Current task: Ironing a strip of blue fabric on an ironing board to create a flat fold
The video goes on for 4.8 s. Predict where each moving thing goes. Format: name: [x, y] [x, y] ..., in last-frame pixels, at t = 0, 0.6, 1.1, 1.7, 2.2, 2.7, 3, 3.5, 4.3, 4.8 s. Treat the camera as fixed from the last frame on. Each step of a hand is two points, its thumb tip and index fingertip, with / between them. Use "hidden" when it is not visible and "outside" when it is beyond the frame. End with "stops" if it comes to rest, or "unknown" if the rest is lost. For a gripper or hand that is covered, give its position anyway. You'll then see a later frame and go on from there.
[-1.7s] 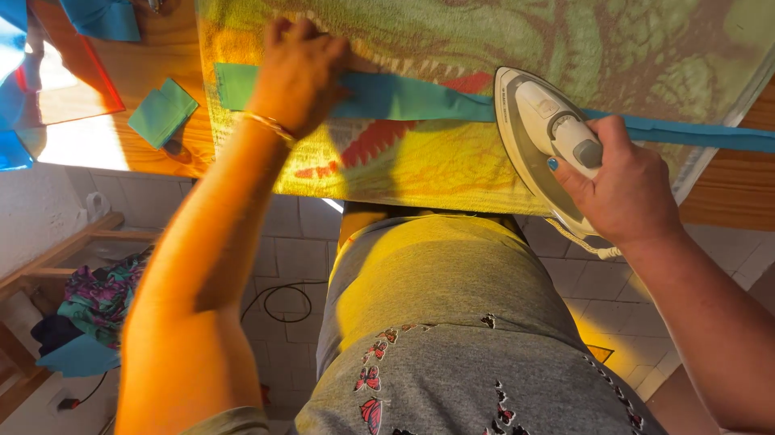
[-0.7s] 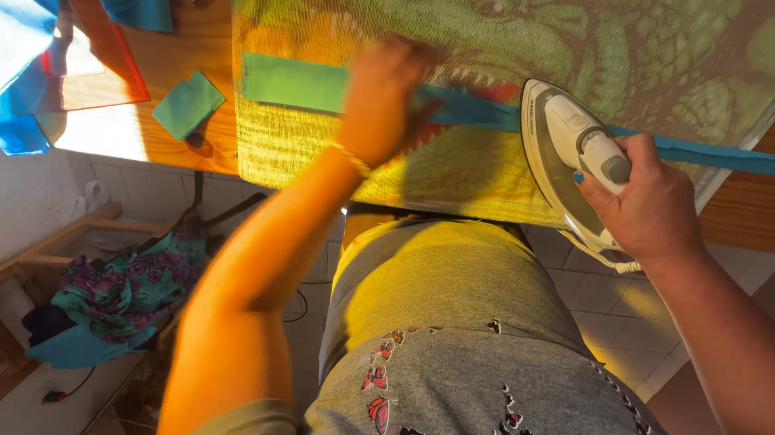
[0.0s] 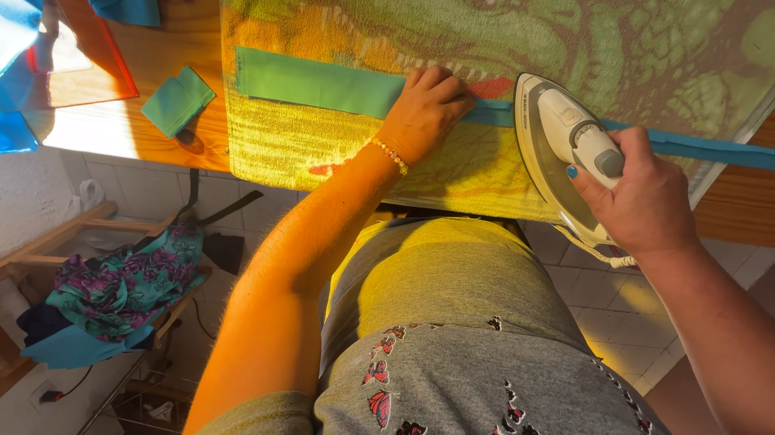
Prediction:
white and grey steam iron: [572, 150] [569, 150] [554, 142] [571, 149] [553, 140] [551, 138] [551, 137] [550, 133] [543, 137] [534, 135]
long blue fabric strip: [487, 112] [486, 113] [480, 113] [480, 113] [455, 111] [446, 110] [445, 109] [431, 108] [435, 104] [425, 104]
left hand: [468, 110]/[471, 102] [468, 106]/[461, 106] [467, 105]/[461, 105] [462, 107]/[464, 102] [436, 113]/[450, 89] [248, 77]/[248, 64] [230, 64]/[230, 56] [366, 99]/[365, 87] [393, 107]/[382, 100] [392, 108]/[409, 67]
right hand: [578, 173]/[613, 146] [577, 177]/[610, 146] [563, 168]/[593, 135] [591, 182]/[611, 138] [578, 171]/[582, 121] [578, 167]/[585, 120] [579, 168]/[586, 122] [577, 166]/[585, 119] [572, 173]/[568, 121] [560, 170]/[558, 118]

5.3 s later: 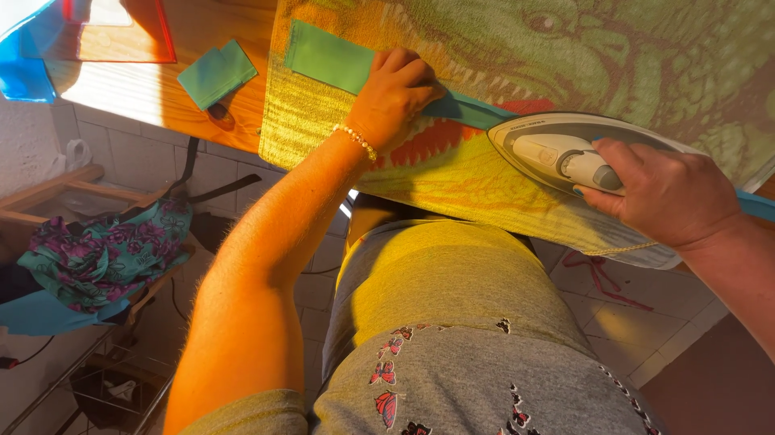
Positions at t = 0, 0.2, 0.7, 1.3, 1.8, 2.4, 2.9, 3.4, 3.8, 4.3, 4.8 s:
white and grey steam iron: [572, 158] [573, 159] [572, 158] [600, 163] [582, 149] [576, 147] [576, 148] [567, 144] [548, 139] [544, 136] [540, 136]
long blue fabric strip: [476, 112] [477, 113] [492, 119] [502, 122] [493, 120] [487, 117] [486, 118] [477, 114] [459, 109] [448, 101] [445, 100]
left hand: [441, 105]/[444, 92] [436, 102]/[439, 91] [485, 129]/[498, 98] [482, 118]/[479, 108] [481, 121]/[477, 109] [482, 115]/[465, 113] [476, 115]/[470, 106] [471, 116]/[461, 108] [450, 114]/[441, 104] [430, 103]/[421, 103] [422, 101]/[418, 99]
right hand: [591, 192]/[601, 146] [593, 191]/[603, 146] [593, 191]/[603, 147] [620, 193]/[640, 152] [603, 185]/[622, 138] [599, 184]/[616, 133] [601, 183]/[616, 137] [589, 178]/[604, 131] [569, 174]/[579, 126] stops

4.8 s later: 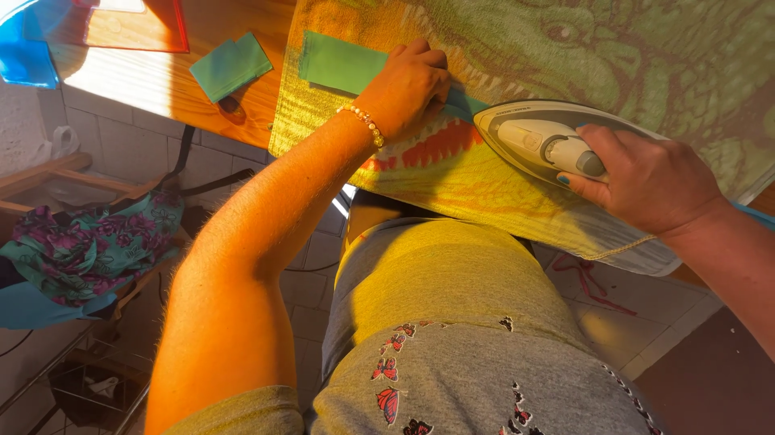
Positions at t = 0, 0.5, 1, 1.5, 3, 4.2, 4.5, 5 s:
white and grey steam iron: [553, 145] [540, 139] [532, 139] [521, 132] [523, 134] [503, 124] [505, 122] [494, 120]
long blue fabric strip: [463, 105] [451, 102] [445, 101] [432, 92] [433, 98] [403, 88] stops
left hand: [439, 106]/[436, 104] [438, 95]/[429, 99] [436, 90]/[428, 95] [399, 87]/[396, 88] [417, 87]/[413, 83] [360, 52]/[352, 61] [359, 52]/[347, 66] [358, 56]/[352, 71]
right hand: [576, 179]/[587, 135] [562, 172]/[573, 125] [556, 171]/[566, 126] [543, 166]/[557, 122] [546, 166]/[557, 120] [527, 158]/[542, 111] [527, 158]/[542, 109] [516, 151]/[533, 106]

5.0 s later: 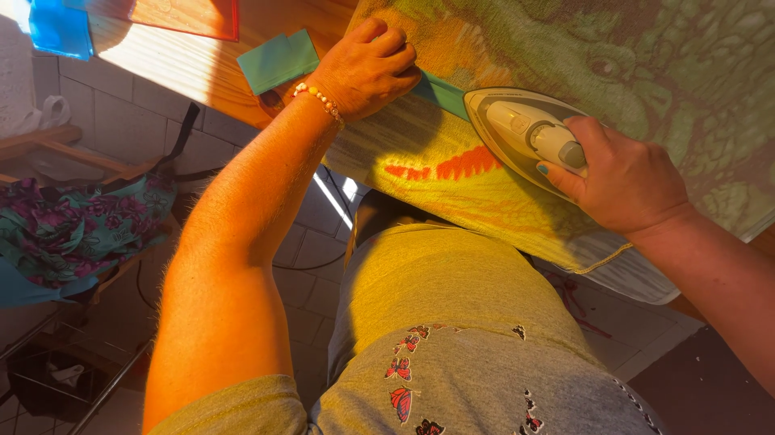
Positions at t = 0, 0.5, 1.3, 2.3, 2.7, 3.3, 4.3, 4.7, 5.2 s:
white and grey steam iron: [535, 138] [535, 135] [547, 143] [530, 134] [527, 135] [526, 135] [567, 149] [598, 164] [595, 172]
long blue fabric strip: [451, 99] [459, 103] [469, 108] [434, 92] [436, 93] [437, 95] [473, 111] [514, 133] [507, 132]
left hand: [414, 60]/[404, 75] [461, 87]/[455, 87] [452, 94]/[449, 87] [358, 55]/[349, 31] [368, 67]/[361, 61] [360, 74]/[354, 66] [425, 102]/[425, 98] [470, 117]/[468, 118] [461, 113]/[455, 117]
right hand: [553, 170]/[576, 128] [551, 171]/[578, 134] [562, 177]/[589, 136] [546, 169]/[569, 126] [544, 169]/[567, 127] [543, 168]/[564, 127] [581, 187]/[609, 144] [609, 204]/[636, 156] [611, 205]/[634, 164]

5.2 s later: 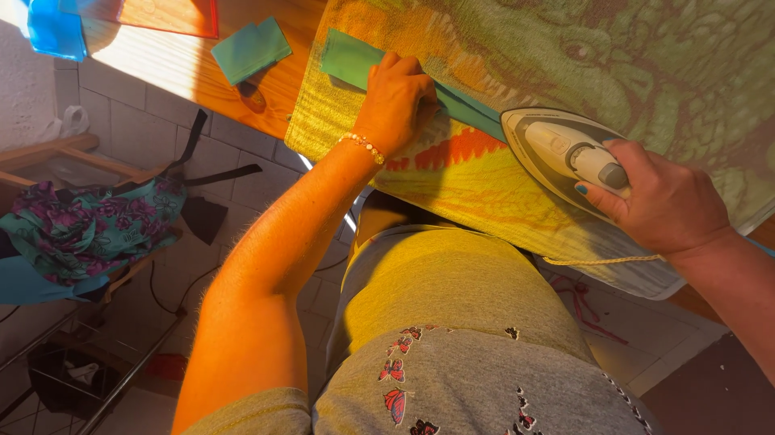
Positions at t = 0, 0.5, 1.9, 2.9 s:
white and grey steam iron: [573, 157] [557, 153] [519, 137] [514, 136]
long blue fabric strip: [481, 118] [466, 106] [432, 95] [415, 90]
left hand: [434, 101]/[428, 105] [432, 101]/[426, 99] [389, 80]/[375, 72] [343, 60]/[329, 62]
right hand: [591, 191]/[612, 148] [578, 187]/[596, 145] [543, 168]/[556, 127] [539, 169]/[550, 123]

